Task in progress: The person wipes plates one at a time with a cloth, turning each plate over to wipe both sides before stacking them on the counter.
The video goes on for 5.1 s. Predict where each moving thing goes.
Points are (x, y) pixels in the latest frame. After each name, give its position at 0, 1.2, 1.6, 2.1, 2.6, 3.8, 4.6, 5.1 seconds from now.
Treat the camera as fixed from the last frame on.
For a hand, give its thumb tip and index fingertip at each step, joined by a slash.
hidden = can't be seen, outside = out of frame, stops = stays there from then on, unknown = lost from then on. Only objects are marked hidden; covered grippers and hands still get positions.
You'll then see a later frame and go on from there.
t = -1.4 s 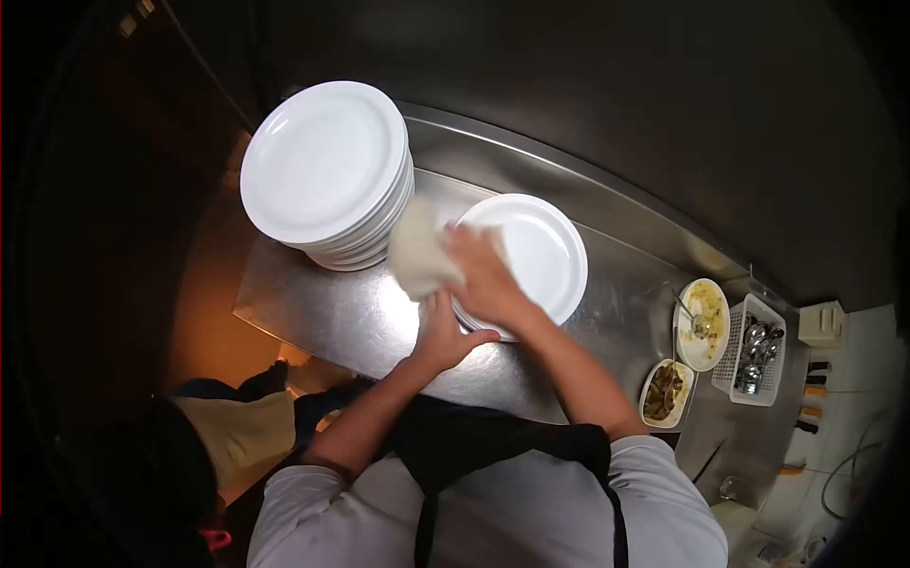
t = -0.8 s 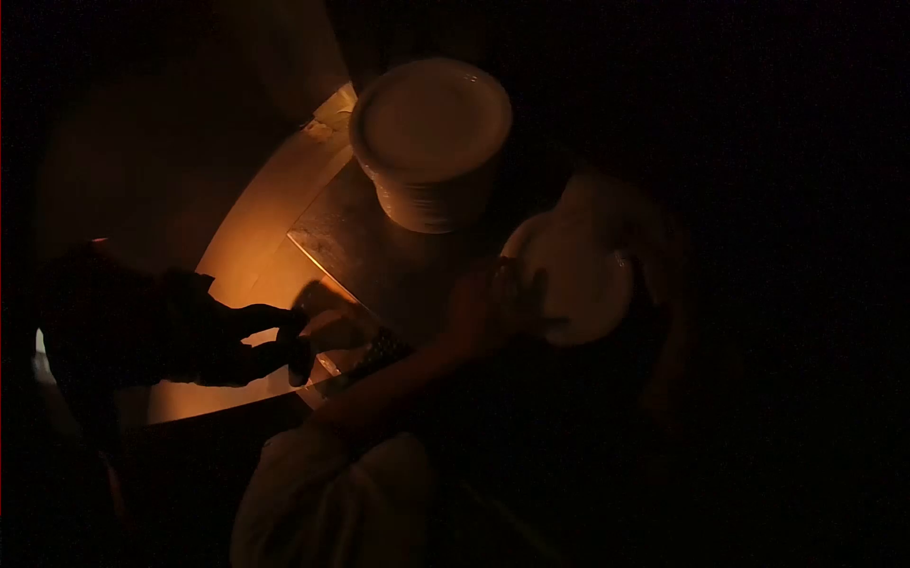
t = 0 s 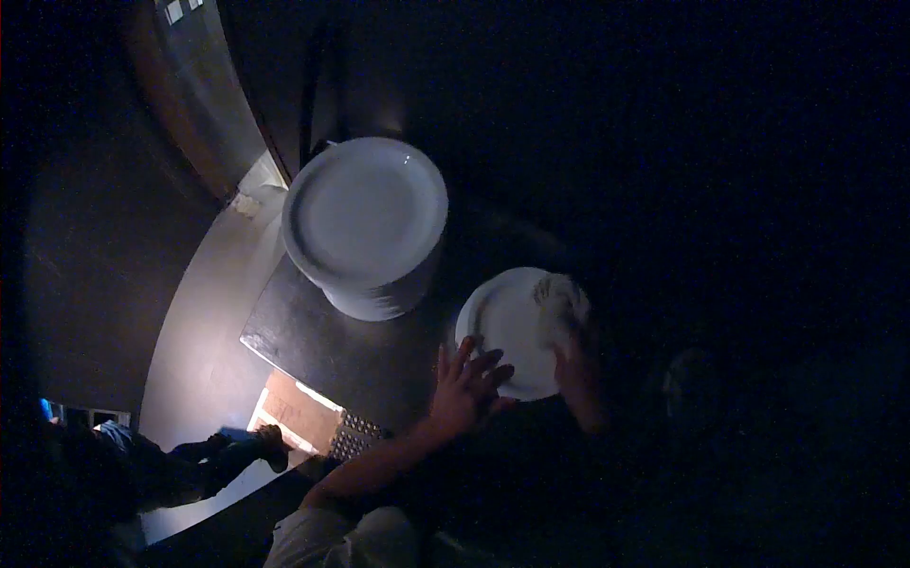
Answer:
off-white cloth: (563, 305) (546, 320) (561, 297) (597, 283) (605, 318) (561, 307) (661, 313) (523, 292)
white plate: (518, 332) (517, 331) (528, 319) (518, 306) (516, 325) (515, 397) (587, 248) (486, 360)
left hand: (507, 403)/(509, 371) (486, 356)/(456, 304) (479, 300)/(465, 279) (468, 285)/(455, 292) (467, 282)/(459, 292) (525, 333)/(527, 323) (559, 322)/(528, 275) (471, 362)/(483, 333)
right hand: (554, 343)/(565, 308) (548, 356)/(574, 331) (558, 331)/(586, 312) (596, 332)/(616, 319) (599, 366)/(601, 335) (542, 372)/(573, 340) (629, 307)/(630, 291) (541, 339)/(541, 299)

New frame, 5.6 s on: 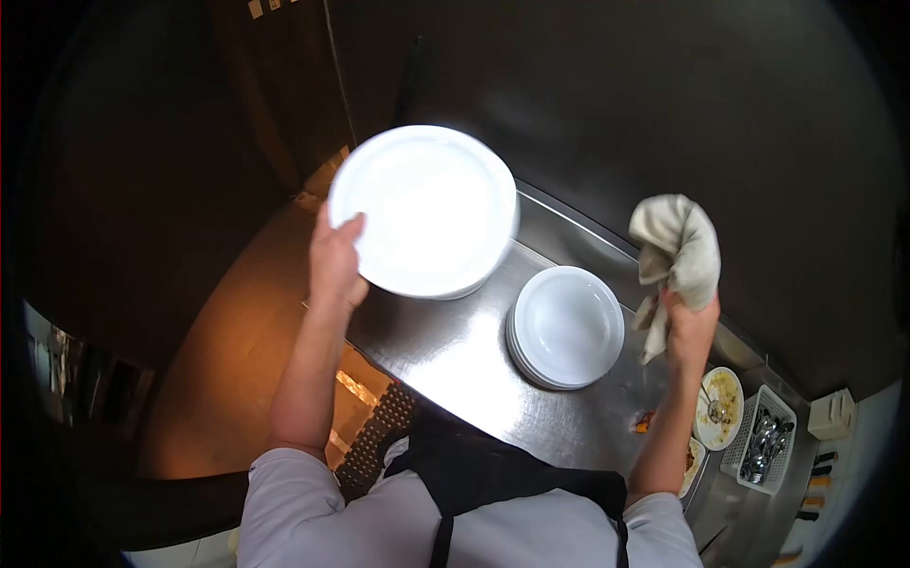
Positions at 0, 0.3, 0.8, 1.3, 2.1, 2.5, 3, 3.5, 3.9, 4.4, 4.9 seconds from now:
off-white cloth: (675, 256) (650, 312) (647, 321) (532, 293) (532, 335) (612, 301) (661, 274) (591, 272) (604, 339) (644, 340) (673, 312)
white plate: (424, 212) (393, 201) (446, 194) (463, 197) stops
white plate: (569, 325) (569, 325) (569, 325) (569, 325) (569, 325) (567, 321) (585, 315) (520, 365) (554, 293) (586, 293) (621, 250)
left hand: (363, 217)/(352, 189) (349, 219)/(335, 194) (398, 205)/(367, 191) (533, 370)/(534, 357) (524, 367)/(510, 348) (545, 292)/(531, 270) (565, 258)/(554, 264) (580, 295)/(582, 308) (581, 283)/(582, 305) (588, 231)/(577, 256) (614, 290)/(601, 258)
right hand: (666, 286)/(681, 266) (645, 325)/(656, 310) (645, 336)/(653, 324) (524, 319)/(542, 286) (525, 367)/(542, 336) (607, 328)/(631, 310) (652, 312)/(654, 291) (586, 337)/(624, 273) (539, 398)/(564, 346) (578, 381)/(593, 357) (654, 302)/(650, 288)

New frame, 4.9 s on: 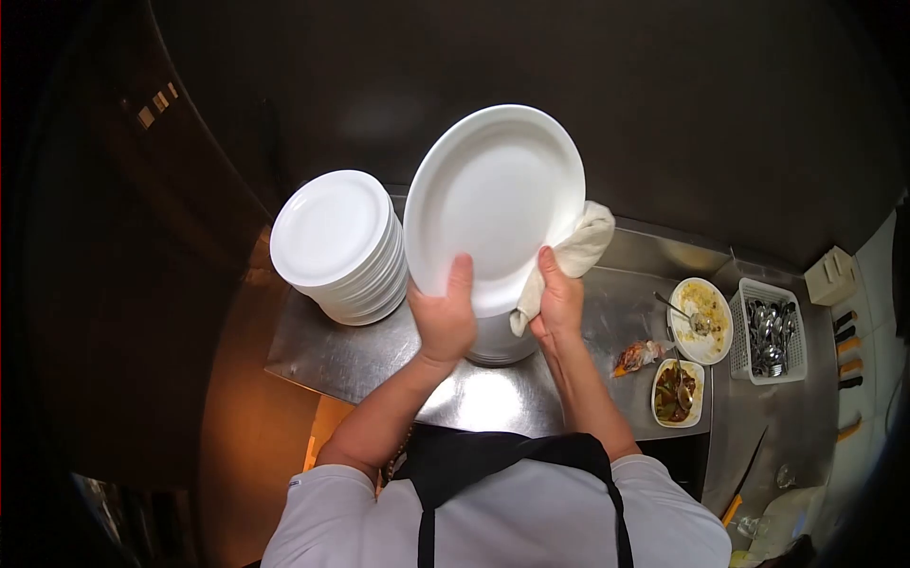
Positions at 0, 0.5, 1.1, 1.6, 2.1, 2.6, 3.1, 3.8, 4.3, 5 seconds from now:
off-white cloth: (577, 248) (424, 270) (549, 265) (546, 279) (553, 282) (501, 259) (450, 282) (470, 309) (468, 309) (521, 274)
white plate: (495, 210) (474, 333) (292, 277) (312, 241) (335, 224) stops
left hand: (468, 255)/(449, 229) (443, 313)/(449, 285) (264, 316)/(248, 290) (290, 282)/(266, 268) (377, 314)/(336, 274) (480, 357)/(433, 305) (479, 355)/(444, 316) (480, 350)/(431, 307) (482, 354)/(435, 309) (486, 347)/(433, 307)
right hand: (547, 247)/(545, 235) (471, 284)/(446, 252) (547, 267)/(549, 253) (545, 285)/(554, 269) (537, 298)/(562, 282) (489, 298)/(515, 256) (451, 319)/(456, 284) (468, 346)/(481, 313) (468, 346)/(481, 315) (514, 311)/(532, 275)

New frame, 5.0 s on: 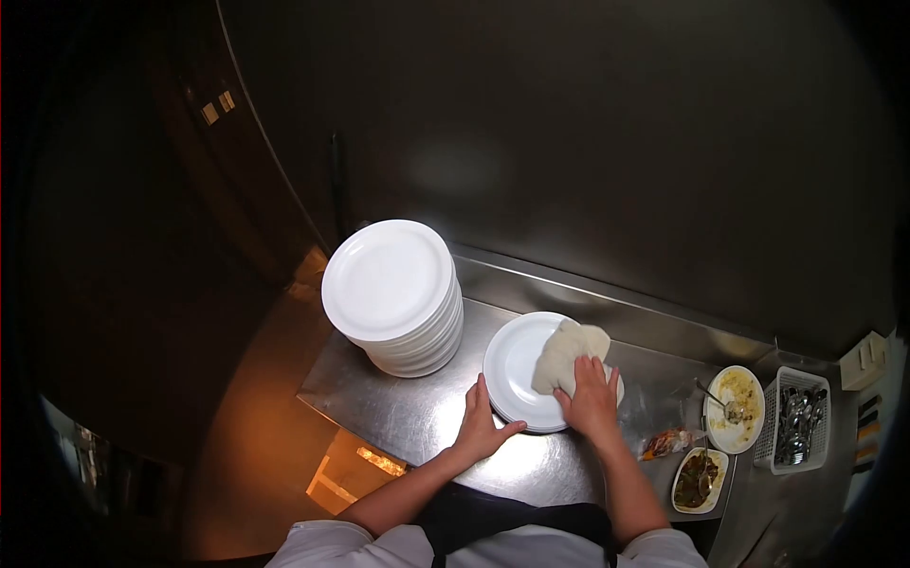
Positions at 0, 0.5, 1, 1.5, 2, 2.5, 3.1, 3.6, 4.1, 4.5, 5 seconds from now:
off-white cloth: (570, 356) (527, 325) (558, 363) (574, 333) (580, 354) (580, 354) (589, 351) (613, 340) (585, 347) (570, 319) (576, 308)
white plate: (539, 371) (539, 371) (539, 371) (543, 367) (542, 367) (541, 366) (544, 364) (550, 347) (532, 392) (528, 393) (526, 402)
left hand: (524, 425)/(478, 377) (526, 425)/(480, 376) (502, 389)/(488, 361) (532, 356)/(526, 333) (508, 342)/(494, 331) (509, 338)/(493, 329) (519, 336)/(498, 330) (516, 311)/(502, 316) (517, 315)/(519, 325) (535, 354)/(547, 356) (545, 357)/(545, 354)
right hand: (557, 393)/(581, 359) (517, 360)/(537, 319) (557, 394)/(578, 362) (576, 361)/(599, 333) (568, 388)/(604, 362) (569, 387)/(603, 363) (580, 383)/(610, 363) (599, 374)/(630, 350) (581, 402)/(585, 367) (566, 366)/(553, 345) (556, 369)/(555, 354)

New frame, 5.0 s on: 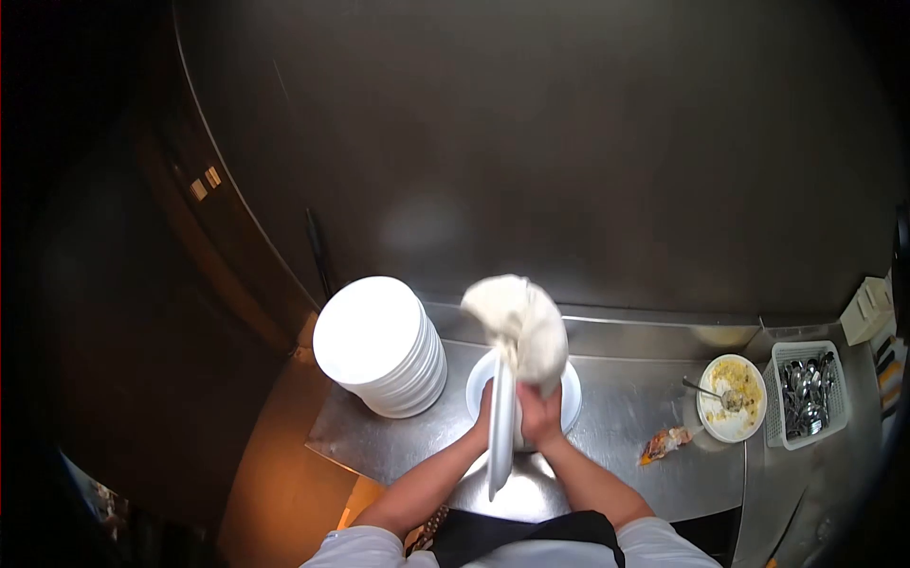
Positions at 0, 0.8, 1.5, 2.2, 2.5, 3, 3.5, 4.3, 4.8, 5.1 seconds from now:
off-white cloth: (522, 327) (494, 431) (447, 431) (619, 357) (584, 362) (482, 340) (578, 348) (579, 368) (471, 413) (527, 357)
white plate: (502, 423) (452, 392) (495, 455) (529, 352) (499, 333) (499, 421) (316, 354) (362, 330) stops
left hand: (515, 380)/(517, 378) (480, 386)/(485, 389) (490, 400)/(492, 406) (501, 317)/(479, 288) (466, 372)/(442, 351) (468, 406)/(473, 384) (281, 380)/(271, 362) (351, 381)/(316, 357) (510, 450)/(469, 407) (506, 441)/(460, 401)
right hand: (511, 384)/(511, 371) (472, 491)/(490, 427) (488, 467)/(484, 415) (590, 359)/(590, 346) (558, 364)/(556, 352) (488, 382)/(485, 341) (568, 363)/(578, 351) (569, 373)/(581, 364) (481, 444)/(485, 409) (530, 387)/(544, 353)

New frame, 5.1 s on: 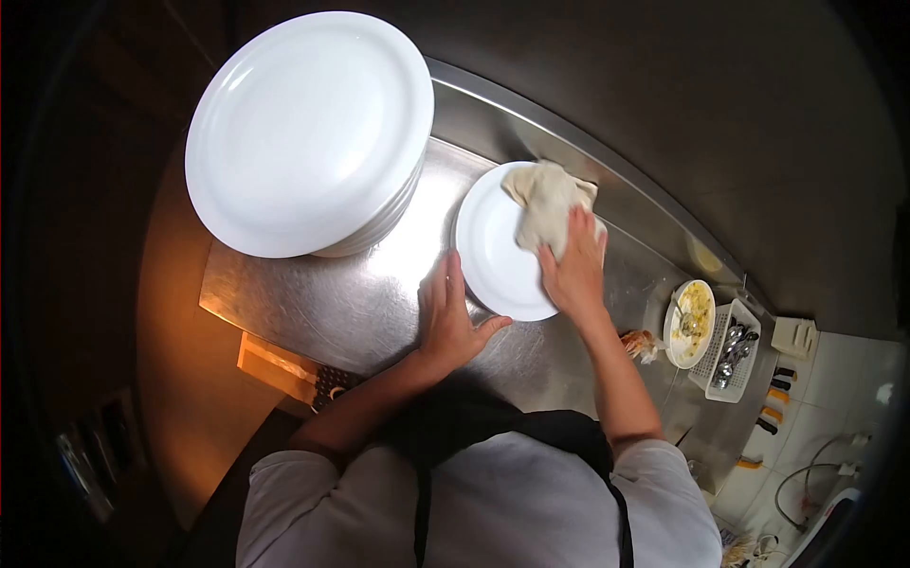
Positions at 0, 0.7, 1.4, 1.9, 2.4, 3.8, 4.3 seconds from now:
off-white cloth: (550, 206) (559, 215) (565, 205) (564, 261) (629, 224) (642, 258) (711, 307)
white plate: (520, 241) (520, 241) (520, 241) (520, 241) (563, 251) (547, 381) (652, 314)
left hand: (503, 321)/(453, 255) (519, 325)/(507, 304) (510, 318)/(451, 239) (488, 294)/(457, 226) (510, 228)/(483, 195) (565, 277)/(557, 284) (639, 229)/(606, 190)
right hand: (543, 248)/(576, 211) (558, 256)/(580, 223) (536, 230)/(566, 197) (562, 294)/(582, 266) (609, 261)/(641, 242) (614, 351)/(619, 280) (677, 320)/(695, 296)

